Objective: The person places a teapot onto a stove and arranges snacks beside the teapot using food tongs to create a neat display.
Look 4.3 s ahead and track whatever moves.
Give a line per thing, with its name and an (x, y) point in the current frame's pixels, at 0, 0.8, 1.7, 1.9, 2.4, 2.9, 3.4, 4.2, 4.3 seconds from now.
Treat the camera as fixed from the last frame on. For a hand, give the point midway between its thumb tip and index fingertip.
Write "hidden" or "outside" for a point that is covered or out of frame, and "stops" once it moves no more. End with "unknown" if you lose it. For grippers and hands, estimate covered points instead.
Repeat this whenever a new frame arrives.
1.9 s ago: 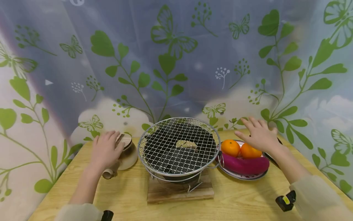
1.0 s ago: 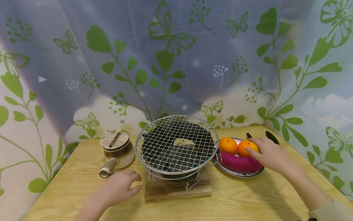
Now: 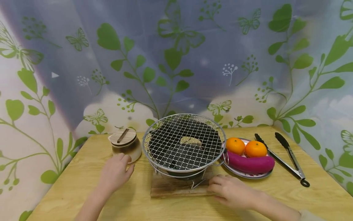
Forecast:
left hand: (134, 161) (119, 151) (123, 156) stops

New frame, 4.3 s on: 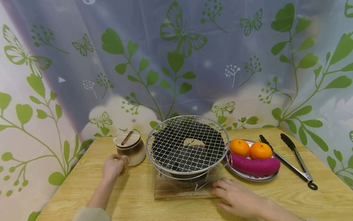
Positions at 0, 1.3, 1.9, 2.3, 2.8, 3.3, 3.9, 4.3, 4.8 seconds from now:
ceramic teapot with wooden lid: (130, 149) (128, 150) (124, 146) (122, 143) (119, 137) (119, 131) (119, 124) (122, 118) (128, 114)
left hand: (128, 158) (123, 157) (118, 154) (116, 151) (112, 146) (111, 140) (110, 134) (112, 129) (116, 124)

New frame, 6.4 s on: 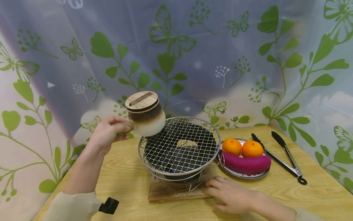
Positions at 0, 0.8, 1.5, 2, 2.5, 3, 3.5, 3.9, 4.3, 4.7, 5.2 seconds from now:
ceramic teapot with wooden lid: (145, 114) (152, 115) (158, 114) (163, 113) (166, 114) stops
left hand: (132, 124) (138, 125) (142, 122) (147, 120) (150, 121) (150, 121) (151, 121) (151, 121) (152, 122) (151, 121) (149, 121)

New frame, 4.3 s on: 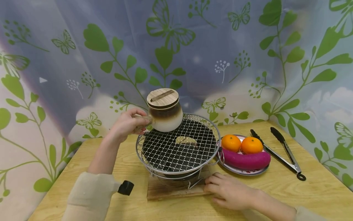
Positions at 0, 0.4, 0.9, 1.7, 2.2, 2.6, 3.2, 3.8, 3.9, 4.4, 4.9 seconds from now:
left hand: (150, 119) (149, 118) (147, 118) (126, 146) (141, 175) (153, 190) (160, 189) stops
right hand: (206, 191) (206, 190) (206, 190) (206, 191) (206, 191) (206, 191) (207, 191) (220, 175) (225, 170) (242, 151) (259, 136)

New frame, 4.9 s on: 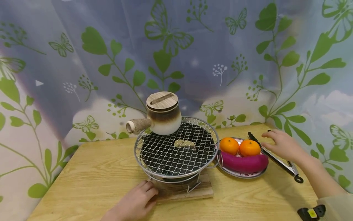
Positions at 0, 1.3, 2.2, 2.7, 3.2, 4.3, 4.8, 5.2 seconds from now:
black-tipped metal tongs: (280, 157) (280, 156) (281, 156) (284, 153) (287, 151) (283, 148) (281, 151) (279, 148)
right hand: (257, 138) (266, 147) (267, 150) unknown

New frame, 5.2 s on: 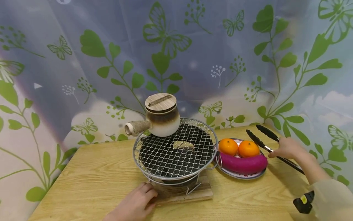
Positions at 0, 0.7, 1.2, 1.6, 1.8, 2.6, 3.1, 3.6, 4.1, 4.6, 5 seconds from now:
black-tipped metal tongs: (277, 149) (283, 147) (287, 150) (285, 147) (283, 146) (285, 147) (287, 145) (291, 138) (286, 133) (277, 127) (271, 120)
orange mandarin: (249, 149) (249, 149) (249, 149) (249, 149) (249, 149) (248, 149) (249, 145) (250, 137) (243, 132) (234, 126) (228, 119)
right hand: (269, 149) (272, 144) (273, 147) (270, 145) (268, 145) (268, 146) (271, 143) (274, 137) (270, 132) (262, 126) (257, 119)

